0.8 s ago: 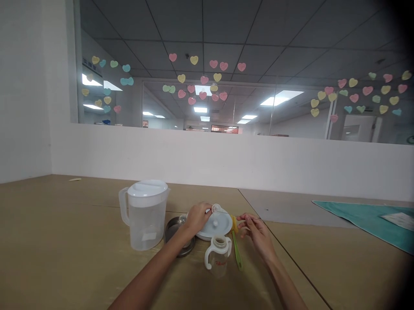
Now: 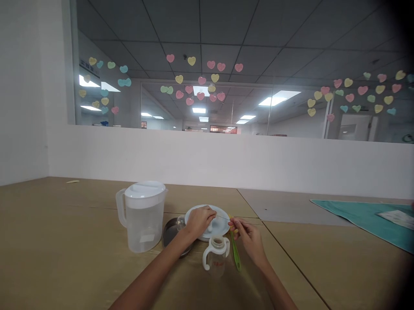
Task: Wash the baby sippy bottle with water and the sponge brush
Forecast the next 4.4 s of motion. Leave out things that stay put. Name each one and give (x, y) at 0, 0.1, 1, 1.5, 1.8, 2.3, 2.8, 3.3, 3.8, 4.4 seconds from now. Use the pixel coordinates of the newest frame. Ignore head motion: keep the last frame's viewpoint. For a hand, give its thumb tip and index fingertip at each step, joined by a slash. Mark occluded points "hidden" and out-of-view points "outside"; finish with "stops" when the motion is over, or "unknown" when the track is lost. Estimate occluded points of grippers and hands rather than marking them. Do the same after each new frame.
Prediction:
left hand: (216, 216)/(216, 219) (218, 217)/(219, 221) (222, 212)/(225, 213) (221, 221)/(224, 219) (218, 220)/(217, 222) (213, 219)/(215, 214) (212, 218)/(216, 218) (210, 223)/(210, 228) (218, 223)/(226, 210) (219, 223)/(225, 223)
right hand: (236, 220)/(229, 221) (235, 220)/(229, 220) (241, 218)/(235, 218) (237, 220)/(230, 227) (231, 225)/(230, 235) (238, 220)/(235, 229) (240, 220)/(237, 231) (237, 224)/(235, 229) (240, 218)/(237, 226) (236, 229)/(233, 227)

